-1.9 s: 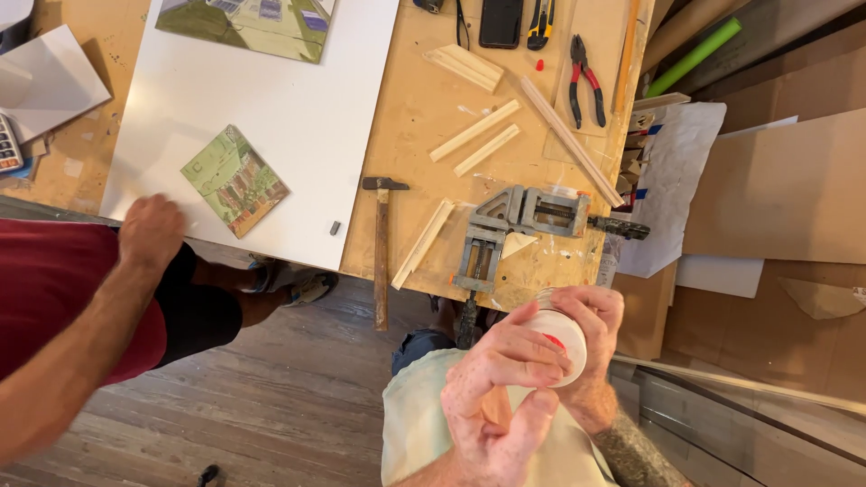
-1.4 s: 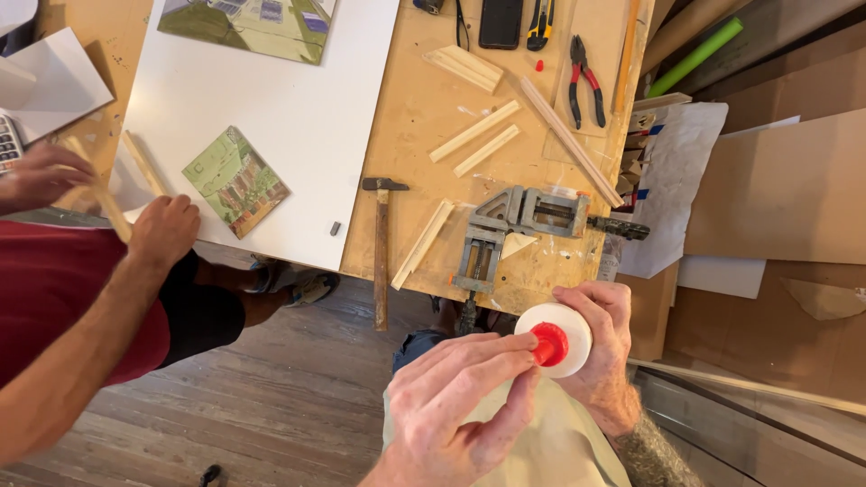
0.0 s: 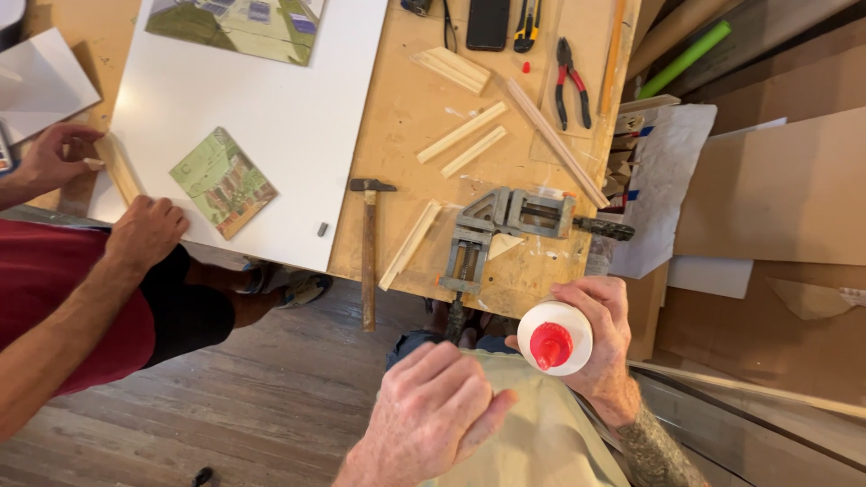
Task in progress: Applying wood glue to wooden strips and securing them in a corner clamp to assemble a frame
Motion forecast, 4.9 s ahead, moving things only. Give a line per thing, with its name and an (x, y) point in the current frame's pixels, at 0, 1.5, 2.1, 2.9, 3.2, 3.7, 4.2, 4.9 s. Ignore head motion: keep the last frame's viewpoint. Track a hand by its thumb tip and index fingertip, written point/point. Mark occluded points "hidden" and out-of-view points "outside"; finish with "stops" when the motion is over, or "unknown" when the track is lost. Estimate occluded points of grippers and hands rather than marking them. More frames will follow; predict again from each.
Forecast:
white glue bottle with red nozzle: (555, 335) (558, 339) (551, 334) (602, 292) (588, 292) (585, 295) (593, 292) (683, 108)
mitered wooden frame strip: (410, 245) (410, 245) (410, 245) (410, 245) (414, 230) (411, 236) (416, 235) (445, 297)
left hand: (517, 395)/(464, 409) (556, 359)/(561, 359) (578, 382)/(549, 355) (452, 282)/(452, 263) (420, 245)/(417, 234) (431, 238)/(422, 227) (432, 242)/(420, 208) (474, 311)/(474, 258)
right hand: (508, 338)/(560, 291) (526, 353)/(527, 307) (527, 342)/(535, 296) (635, 277)/(574, 271) (621, 276)/(563, 271) (618, 282)/(560, 274) (633, 279)/(568, 263) (689, 114)/(647, 82)

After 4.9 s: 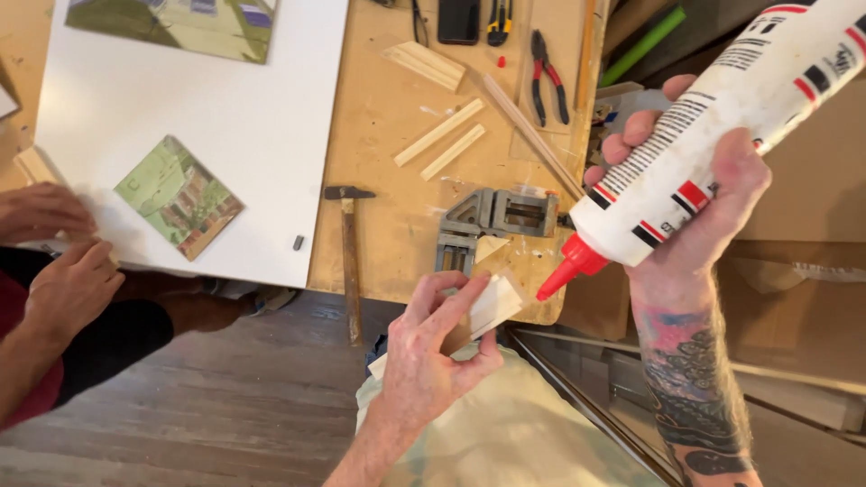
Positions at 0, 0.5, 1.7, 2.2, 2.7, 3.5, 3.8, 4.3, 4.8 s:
white glue bottle with red nozzle: (717, 129) (699, 157) (680, 166) outside (639, 229) (697, 197) (736, 175) (645, 176) (637, 170)
mitered wooden frame strip: (460, 325) (463, 343) (460, 345) (453, 333) (433, 331) (448, 338) (447, 347) (451, 360) (447, 357)
left hand: (486, 332)/(486, 279) (491, 350)/(492, 294) (490, 352)/(492, 298) (476, 338)/(478, 292) (451, 337)/(447, 288) (465, 345)/(460, 298) (472, 353)/(474, 304) (481, 365)/(482, 311) (474, 362)/(476, 310)
right hand: (731, 139)/(671, 96) (732, 152)/(651, 110) (709, 142)/(633, 119) (805, 179)/(720, 112) (591, 235)/(600, 216) unknown

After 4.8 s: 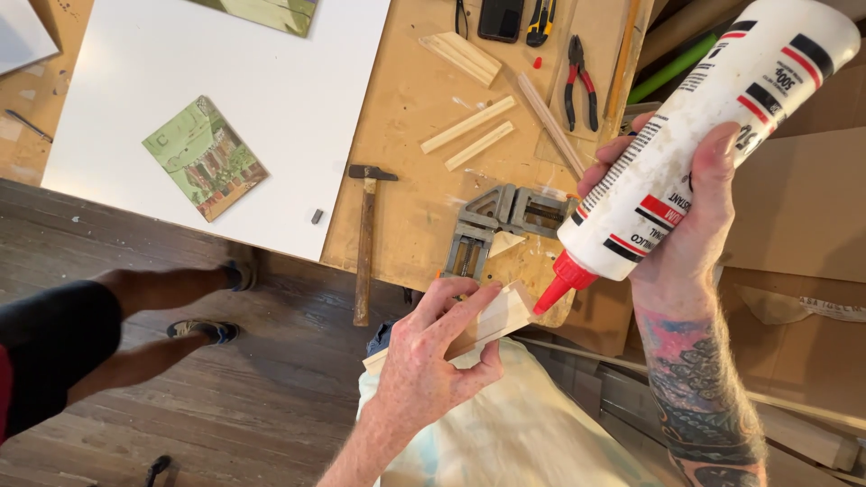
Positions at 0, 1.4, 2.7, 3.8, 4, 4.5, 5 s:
white glue bottle with red nozzle: (697, 142) (694, 149) outside (407, 27) stops
mitered wooden frame strip: (463, 331) (464, 337) (434, 305) (321, 280) (326, 298) (424, 388) (421, 446)
left hand: (486, 342)/(496, 289) (490, 346)/(502, 291) (454, 316)/(460, 265) (346, 288)/(336, 239) (353, 308)/(343, 254) (447, 399)/(450, 336) (447, 458)/(454, 396)
right hand: (730, 134)/(638, 132) (717, 136)/(637, 140) outside (362, 69)/(363, 67) (368, 158)/(333, 155) (530, 350)/(479, 322) (549, 447)/(482, 398)

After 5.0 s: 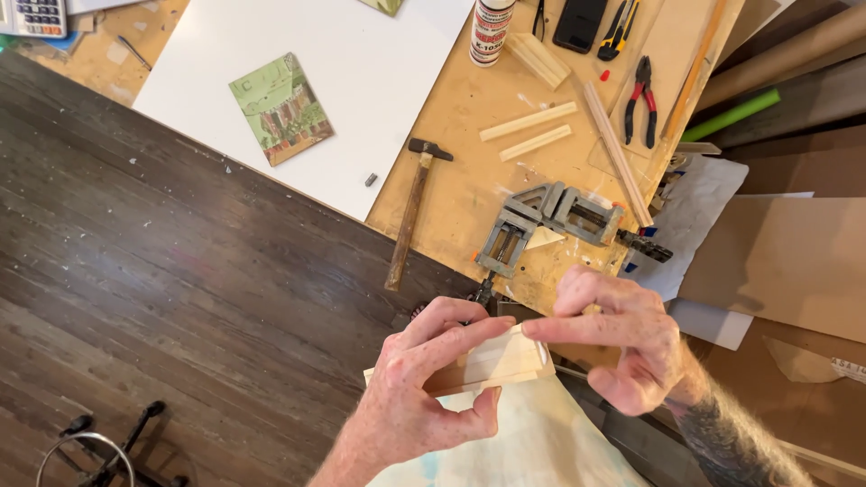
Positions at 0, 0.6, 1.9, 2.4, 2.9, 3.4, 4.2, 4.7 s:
mitered wooden frame strip: (465, 368) (440, 389) (454, 406) (463, 403) stops
left hand: (485, 388)/(508, 323) (466, 410)/(486, 349) (483, 429)/(506, 366) (488, 428)/(515, 364) (494, 426)/(520, 361) stops
right hand: (600, 373)/(534, 331) (605, 432)/(520, 381) (675, 445)/(543, 355) (682, 454)/(542, 365) (687, 451)/(545, 366) (699, 456)/(545, 364) (697, 451)/(547, 366) (699, 437)/(550, 362)

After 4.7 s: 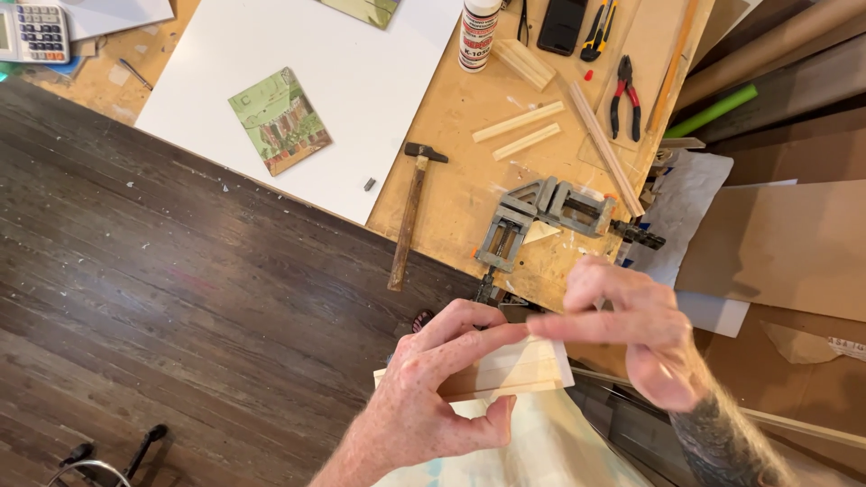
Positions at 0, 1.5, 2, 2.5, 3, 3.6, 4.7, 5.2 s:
mitered wooden frame strip: (476, 373) (478, 376) (453, 363) (463, 369) (475, 381) (474, 378) (473, 367) (487, 380)
left hand: (502, 398)/(527, 332) (507, 396)/(530, 331) (492, 376)/(520, 321) (493, 392)/(514, 331) (497, 410)/(528, 345) (503, 404)/(524, 337) (502, 383)/(515, 318) (508, 403)/(530, 337)
right hand: (695, 375)/(552, 328) (678, 371)/(559, 324) (526, 332)/(507, 282) (595, 362)/(581, 316) (660, 448)/(551, 364) (726, 480)/(573, 395) (692, 482)/(563, 368) (720, 414)/(576, 346)

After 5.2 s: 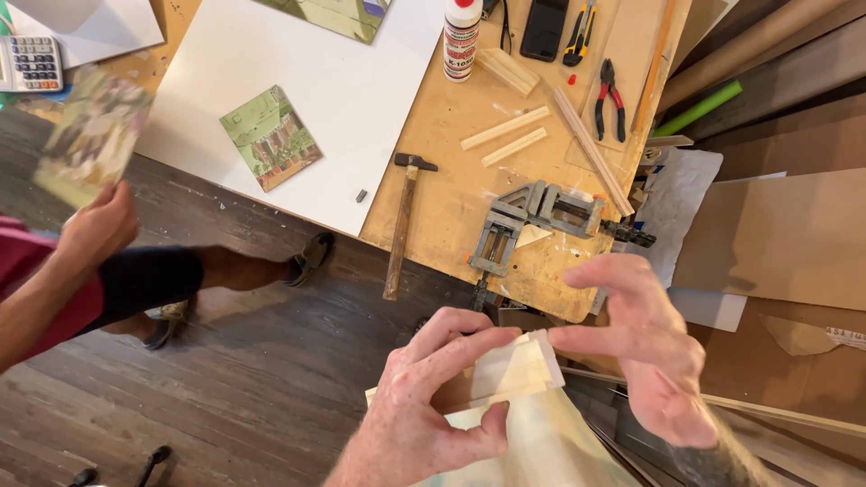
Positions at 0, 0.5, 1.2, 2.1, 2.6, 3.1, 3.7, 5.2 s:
mitered wooden frame strip: (474, 380) (472, 384) (472, 385) (473, 385) (455, 357) (446, 361) (429, 355) (421, 370)
left hand: (496, 403)/(513, 335) (499, 409)/(517, 339) (499, 409)/(514, 341) (495, 407)/(511, 341) (483, 361)/(480, 311) (473, 366)/(473, 314) (446, 365)/(444, 313) (427, 384)/(443, 335)
right hand: (697, 402)/(560, 342) (665, 382)/(538, 343) (688, 397)/(546, 344) (711, 427)/(573, 354) (625, 413)/(556, 331) (581, 453)/(534, 355) (641, 346)/(597, 338) (577, 327)/(554, 307)

